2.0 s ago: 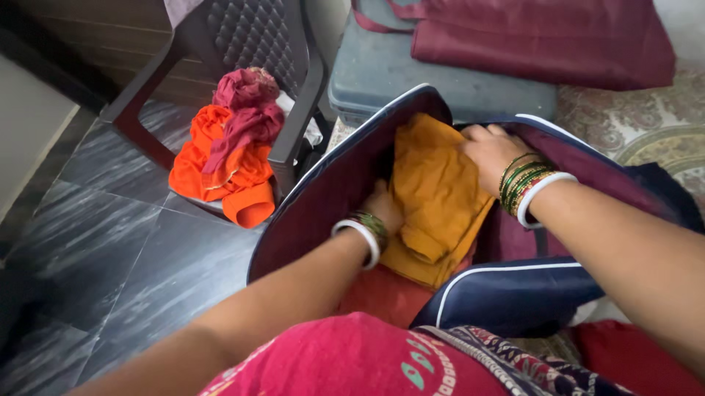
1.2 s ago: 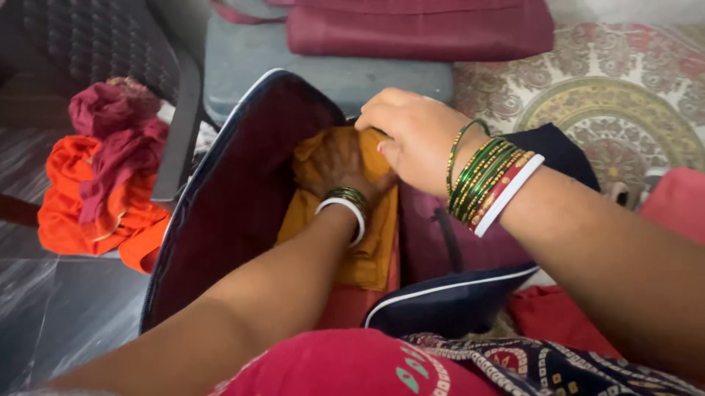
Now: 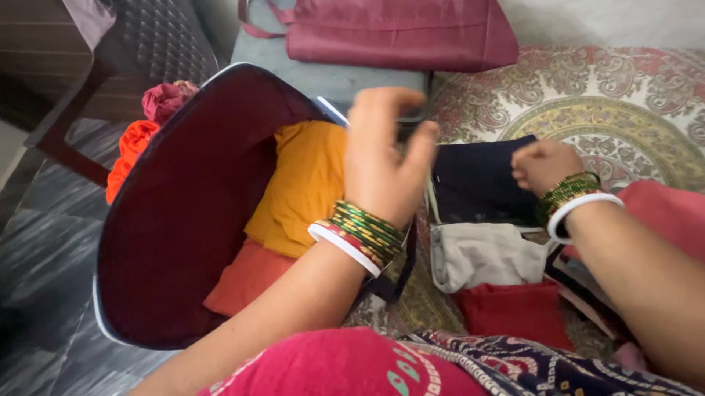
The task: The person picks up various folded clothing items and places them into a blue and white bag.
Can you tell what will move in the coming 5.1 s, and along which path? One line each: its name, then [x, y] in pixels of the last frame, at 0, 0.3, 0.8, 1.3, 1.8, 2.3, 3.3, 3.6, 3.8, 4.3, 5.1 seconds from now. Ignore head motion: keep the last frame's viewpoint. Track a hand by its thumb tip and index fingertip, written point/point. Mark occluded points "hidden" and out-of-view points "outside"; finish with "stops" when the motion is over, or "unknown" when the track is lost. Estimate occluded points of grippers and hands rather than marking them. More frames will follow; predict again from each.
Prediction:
navy blue garment: [483, 181] [505, 181] [510, 175] [348, 27] [205, 254] [278, 262] [285, 221] [282, 205] stops
light green garment: hidden hidden hidden [491, 178] [491, 178] [491, 178] [491, 178] [491, 178] [491, 178] [491, 178] [476, 154]
left hand: [420, 129]/[402, 102] [490, 145]/[487, 123] [487, 143]/[487, 128] [261, 70]/[336, 89] [246, 108]/[283, 138] [325, 169]/[321, 176] [306, 291]/[301, 300] [417, 95]/[420, 114] [483, 93]/[481, 102] [420, 191]/[418, 185] [422, 156]/[414, 155]
right hand: [519, 158]/[514, 162] [533, 200]/[559, 181] [532, 177]/[554, 170] outside [320, 277]/[297, 275] [320, 341]/[322, 332] [367, 170]/[361, 169] [515, 130]/[507, 130] [550, 138]/[540, 138] [534, 160]/[525, 159] [536, 167]/[528, 166]

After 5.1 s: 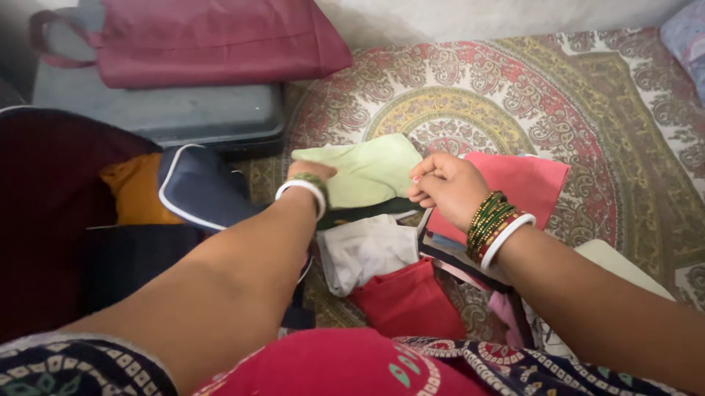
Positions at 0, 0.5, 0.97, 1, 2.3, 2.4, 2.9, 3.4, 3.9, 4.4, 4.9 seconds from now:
light green garment: [361, 173] [370, 158] outside outside [102, 296] [83, 303] [121, 281] [120, 279] [186, 245] [176, 243] [218, 217]
left hand: [330, 175]/[323, 175] [395, 84]/[431, 66] outside outside [208, 165]/[225, 169] [205, 167]/[222, 173] [176, 168]/[182, 158] [181, 175]/[168, 144] [257, 229]/[231, 171] [267, 276]/[268, 232] [282, 206]/[287, 174]
right hand: [418, 178]/[413, 177] [441, 127]/[473, 78] [235, 272]/[211, 198] [221, 286]/[198, 214] [251, 192]/[251, 170] [245, 191]/[241, 153] [251, 181]/[266, 176] [244, 217]/[238, 172] [237, 278]/[251, 256] [232, 369]/[274, 354] [240, 368]/[267, 351]

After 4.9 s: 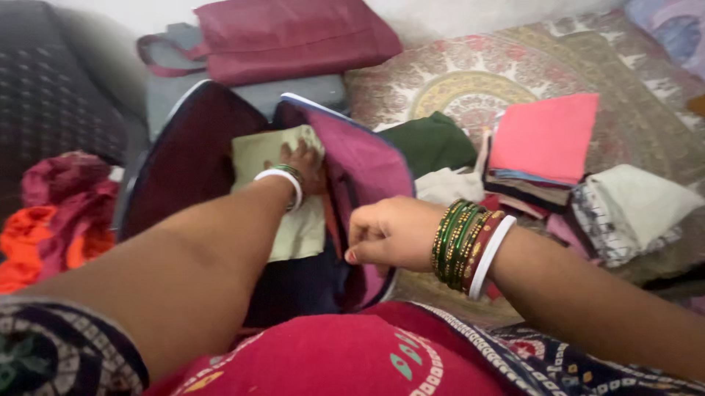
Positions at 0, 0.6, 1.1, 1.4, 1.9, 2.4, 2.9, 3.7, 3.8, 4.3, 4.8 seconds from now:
light green garment: [281, 181] [276, 148] stops
dark green garment: [430, 143] [430, 143] [430, 143] [430, 143] [416, 126] [420, 67] [189, 104] [263, 253] [271, 257] [278, 232] [285, 227]
left hand: [322, 179]/[320, 153] [302, 155]/[291, 152] [310, 218]/[286, 182] [315, 223]/[290, 187] [316, 218]/[289, 186] [305, 193]/[282, 178] [170, 68]/[262, 80] [261, 198]/[266, 184] [264, 205]/[263, 191] [333, 226]/[298, 185] [317, 226]/[284, 189]
right hand: [355, 263]/[367, 256] [429, 128]/[426, 131] [390, 200]/[385, 192] [386, 215]/[378, 200] [390, 199]/[391, 189] [437, 76]/[437, 74] [329, 170]/[287, 156] [322, 301]/[300, 295] [336, 311]/[309, 310] [343, 313]/[322, 308] [344, 175]/[335, 177]

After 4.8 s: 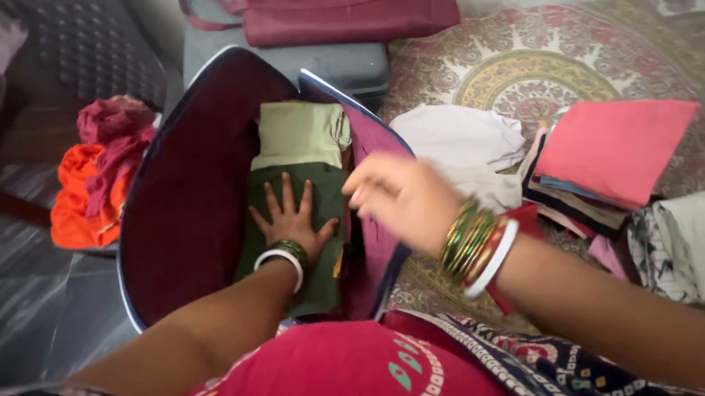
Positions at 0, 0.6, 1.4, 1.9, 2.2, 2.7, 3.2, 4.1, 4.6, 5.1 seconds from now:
dark green garment: [295, 231] [261, 236] stops
white garment: [460, 137] [460, 137] [455, 157] [466, 126] [501, 31] [304, 123] [243, 283] [289, 183] [287, 226] [294, 224]
left hand: [334, 225]/[306, 181] [338, 211]/[303, 168] [333, 216]/[301, 185] [336, 220]/[304, 179] [328, 206]/[303, 171] [189, 86]/[269, 87] [286, 199]/[314, 168] [300, 213]/[308, 205] [319, 134]/[325, 129] [318, 158]/[326, 138]
right hand: [362, 192]/[352, 191] [474, 167]/[463, 172] [484, 167]/[513, 161] [480, 136]/[481, 140] [474, 56]/[473, 21] outside [348, 202]/[323, 168] [347, 230]/[326, 216] [323, 289]/[302, 279] [329, 296]/[305, 280]

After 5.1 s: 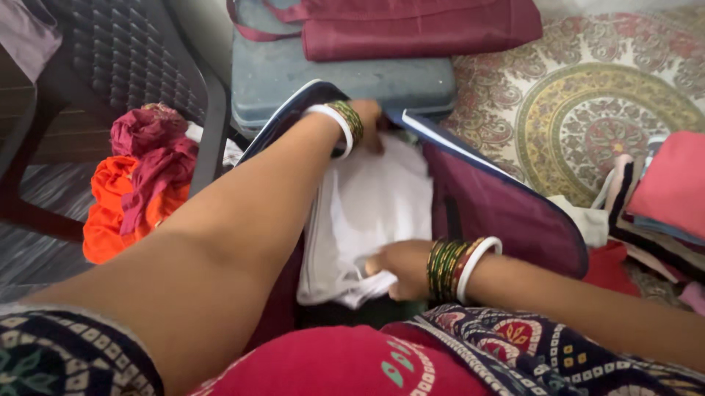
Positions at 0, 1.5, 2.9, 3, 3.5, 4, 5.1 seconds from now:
white garment: [369, 220] [380, 197] [380, 167] stops
red garment: [608, 267] [608, 267] [608, 267] [608, 267] [607, 258] outside [415, 245]
left hand: [377, 157]/[383, 138] [403, 197]/[387, 140] [580, 220]/[548, 209] [544, 228]/[523, 215] [590, 241]/[580, 235] [641, 135]/[665, 106] [359, 189]/[358, 156]
right hand: [395, 292]/[369, 276] [405, 282]/[386, 254] [702, 260]/[695, 260] [695, 265]/[689, 262] [650, 268]/[666, 243] outside/[678, 159] [461, 192]/[461, 156]

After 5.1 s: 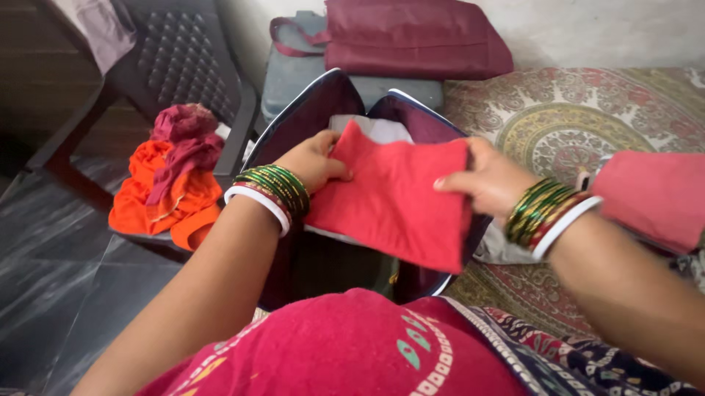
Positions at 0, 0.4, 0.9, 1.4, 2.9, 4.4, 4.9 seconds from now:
red garment: [391, 198] [343, 243] [348, 250] [353, 246] [353, 246] [353, 246] [335, 240]
coral pink garment: [652, 196] [652, 196] [652, 196] [652, 196] [648, 151] [368, 163] [363, 164]
left hand: [351, 174]/[354, 147] [321, 228]/[319, 198] [306, 242]/[294, 215] [394, 147]/[380, 130] [533, 175]/[528, 166] [338, 167]/[329, 120] [324, 242]/[307, 222]
right hand: [439, 181]/[443, 154] [386, 246]/[382, 196] [389, 240]/[385, 209] [545, 148]/[545, 145] [661, 144]/[666, 158] [408, 188]/[406, 162] [378, 248]/[388, 222]

